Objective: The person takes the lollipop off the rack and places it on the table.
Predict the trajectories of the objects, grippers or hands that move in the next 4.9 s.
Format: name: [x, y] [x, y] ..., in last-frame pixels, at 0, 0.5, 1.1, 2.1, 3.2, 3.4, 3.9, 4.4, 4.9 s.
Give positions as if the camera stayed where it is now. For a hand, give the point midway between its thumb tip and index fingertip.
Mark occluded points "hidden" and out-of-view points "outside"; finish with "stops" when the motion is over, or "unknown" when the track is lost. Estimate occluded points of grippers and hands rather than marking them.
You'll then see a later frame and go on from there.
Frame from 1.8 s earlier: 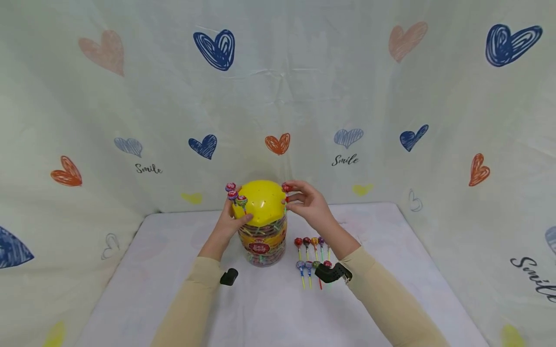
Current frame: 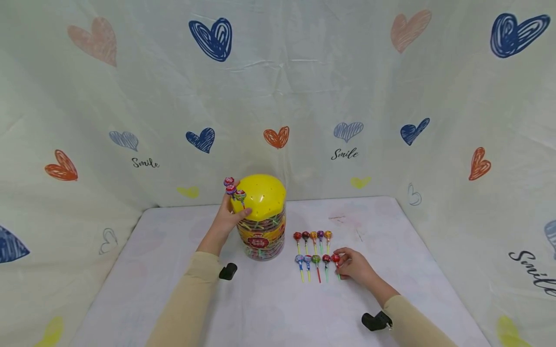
right hand: [333, 265] [329, 264] [327, 265] [310, 216] [250, 198] [246, 199] [242, 200] stops

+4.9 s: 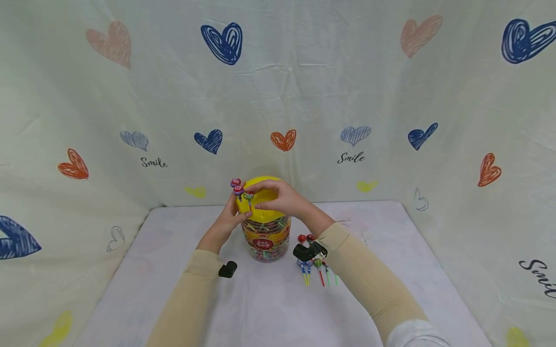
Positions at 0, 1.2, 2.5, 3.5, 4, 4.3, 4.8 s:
green lollipop with red stick: [248, 198] [276, 188] [341, 241] [343, 255] stops
right hand: [247, 199] [275, 185] [339, 241] [340, 257] [342, 254] [337, 234] [294, 207]

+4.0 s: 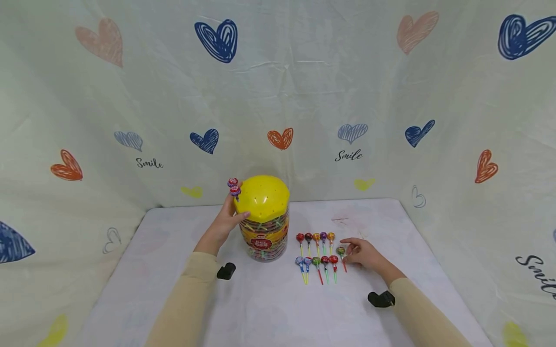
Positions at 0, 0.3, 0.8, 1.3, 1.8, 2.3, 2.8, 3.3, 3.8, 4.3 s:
purple lollipop with yellow stick: [235, 192] [235, 192] [235, 192] [235, 192] [235, 192] [239, 203] [242, 196] [280, 192] [314, 206] [336, 230]
right hand: [340, 252] [335, 233] [292, 206] [258, 196] [242, 200] [240, 202] [243, 195] [276, 192] [311, 206] [334, 231]

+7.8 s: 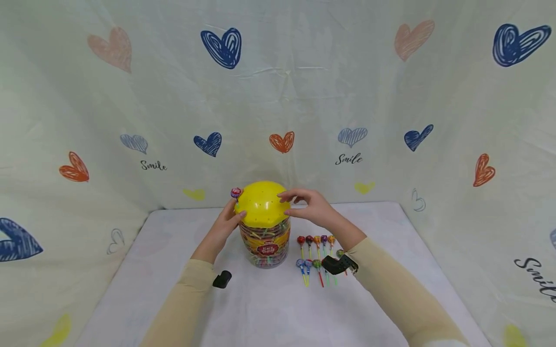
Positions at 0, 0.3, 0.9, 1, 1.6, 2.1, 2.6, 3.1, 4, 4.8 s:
purple lollipop with green stick: [236, 194] [236, 194] [236, 194] [236, 194] [235, 194] [246, 186] [279, 184] [305, 195] [323, 214] [338, 232]
right hand: [278, 205] [264, 201] [243, 197] [241, 198] [237, 198] [245, 189] [278, 185] [305, 197] [322, 215] [339, 233]

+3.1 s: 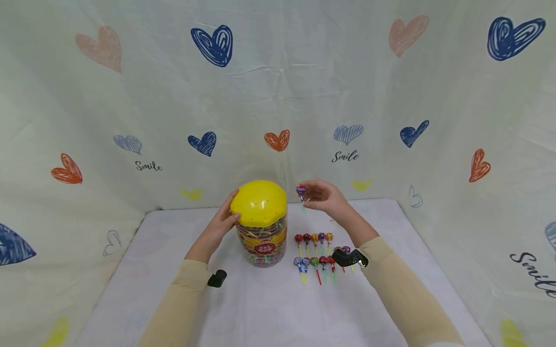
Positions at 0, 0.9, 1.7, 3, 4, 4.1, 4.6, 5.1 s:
purple lollipop with green stick: [301, 194] [319, 212] [335, 231] [354, 248] [356, 253] stops
right hand: [300, 195] [318, 213] [336, 231] [354, 249] [355, 254] stops

